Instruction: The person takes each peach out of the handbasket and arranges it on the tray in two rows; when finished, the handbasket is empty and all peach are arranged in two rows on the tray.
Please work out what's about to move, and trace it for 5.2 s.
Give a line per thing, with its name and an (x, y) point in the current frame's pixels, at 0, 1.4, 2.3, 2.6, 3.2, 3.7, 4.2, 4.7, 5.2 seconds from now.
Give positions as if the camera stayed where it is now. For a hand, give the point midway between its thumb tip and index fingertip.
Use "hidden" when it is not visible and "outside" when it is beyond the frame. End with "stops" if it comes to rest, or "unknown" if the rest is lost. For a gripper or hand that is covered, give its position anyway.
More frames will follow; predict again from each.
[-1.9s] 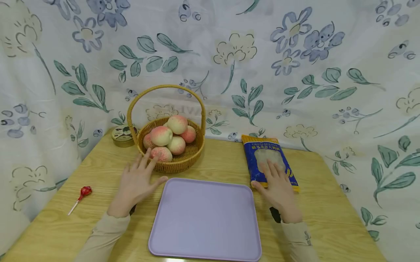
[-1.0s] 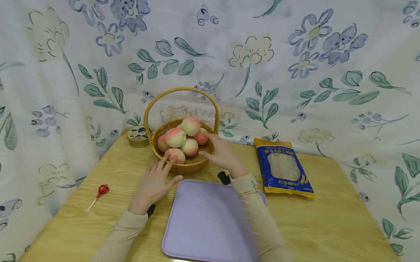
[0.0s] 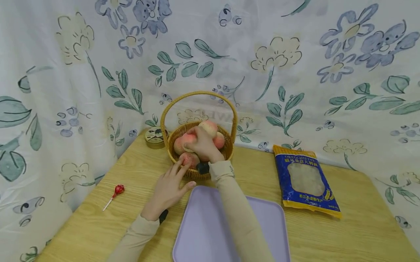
pink and cream peach: (190, 141) (206, 149) (201, 195) (202, 195) (201, 198) stops
pink and cream peach: (209, 129) (209, 129) (209, 129) (209, 129) (209, 129) (209, 129) (205, 133) (200, 135) (206, 135)
right hand: (182, 139) (198, 144) (191, 194) (193, 195) (211, 161) (210, 128) (203, 122) (196, 128) (202, 130)

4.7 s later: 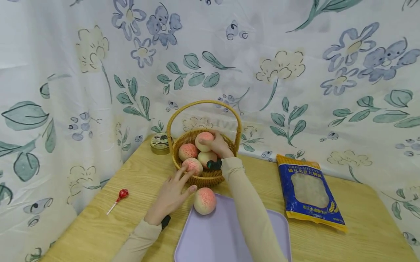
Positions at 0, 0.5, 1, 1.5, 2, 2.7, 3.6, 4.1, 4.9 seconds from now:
pink and cream peach: (205, 141) (211, 142) (223, 149) (238, 175) (230, 197) (226, 206) stops
right hand: (201, 135) (207, 137) (220, 144) (233, 171) (225, 193) (220, 194) (210, 147) (198, 150) (200, 162)

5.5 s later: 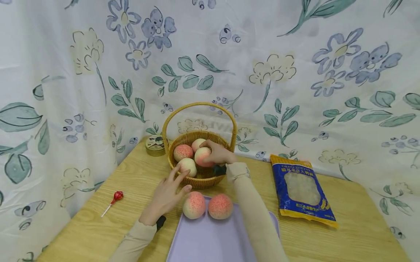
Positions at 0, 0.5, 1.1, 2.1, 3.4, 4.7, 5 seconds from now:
pink and cream peach: (204, 156) (218, 156) (248, 179) (246, 209) stops
pink and cream peach: (187, 168) (187, 168) (187, 168) (187, 168) (187, 168) (198, 166) (203, 158)
right hand: (196, 154) (210, 150) (240, 172) (233, 194) (190, 153) (192, 160) (197, 153)

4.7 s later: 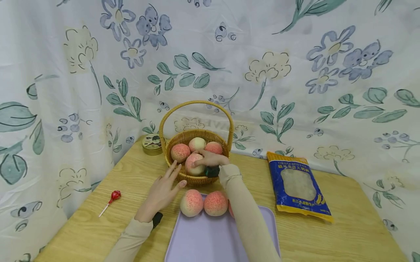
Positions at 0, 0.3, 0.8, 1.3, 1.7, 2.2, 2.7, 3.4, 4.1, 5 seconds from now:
pink and cream peach: (195, 164) (200, 157) (225, 155) (262, 179) (267, 200) (266, 211) (265, 212) stops
right hand: (189, 158) (193, 152) (219, 150) (256, 175) (260, 195) (258, 206) (258, 206) (252, 175) (203, 147) (185, 144)

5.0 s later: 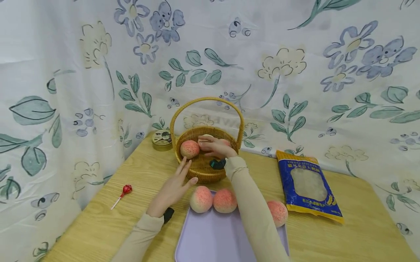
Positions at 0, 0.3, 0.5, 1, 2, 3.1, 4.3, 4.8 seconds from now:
pink and cream peach: (190, 149) (190, 149) (188, 151) (191, 160) (211, 166) (203, 227) (201, 223) (201, 223)
right hand: (195, 141) (191, 141) (187, 144) (184, 157) (205, 158) (196, 220) (211, 179) (219, 146)

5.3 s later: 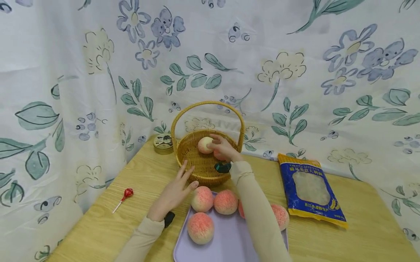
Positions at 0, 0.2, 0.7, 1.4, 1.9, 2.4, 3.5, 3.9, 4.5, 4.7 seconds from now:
pink and cream peach: (205, 145) (206, 143) (197, 146) (189, 157) (196, 149) (210, 145) (236, 199) (228, 232) (223, 230) (223, 230)
right hand: (205, 139) (202, 137) (194, 141) (186, 154) (194, 145) (206, 139) (229, 192) (221, 222) (217, 218) (218, 218)

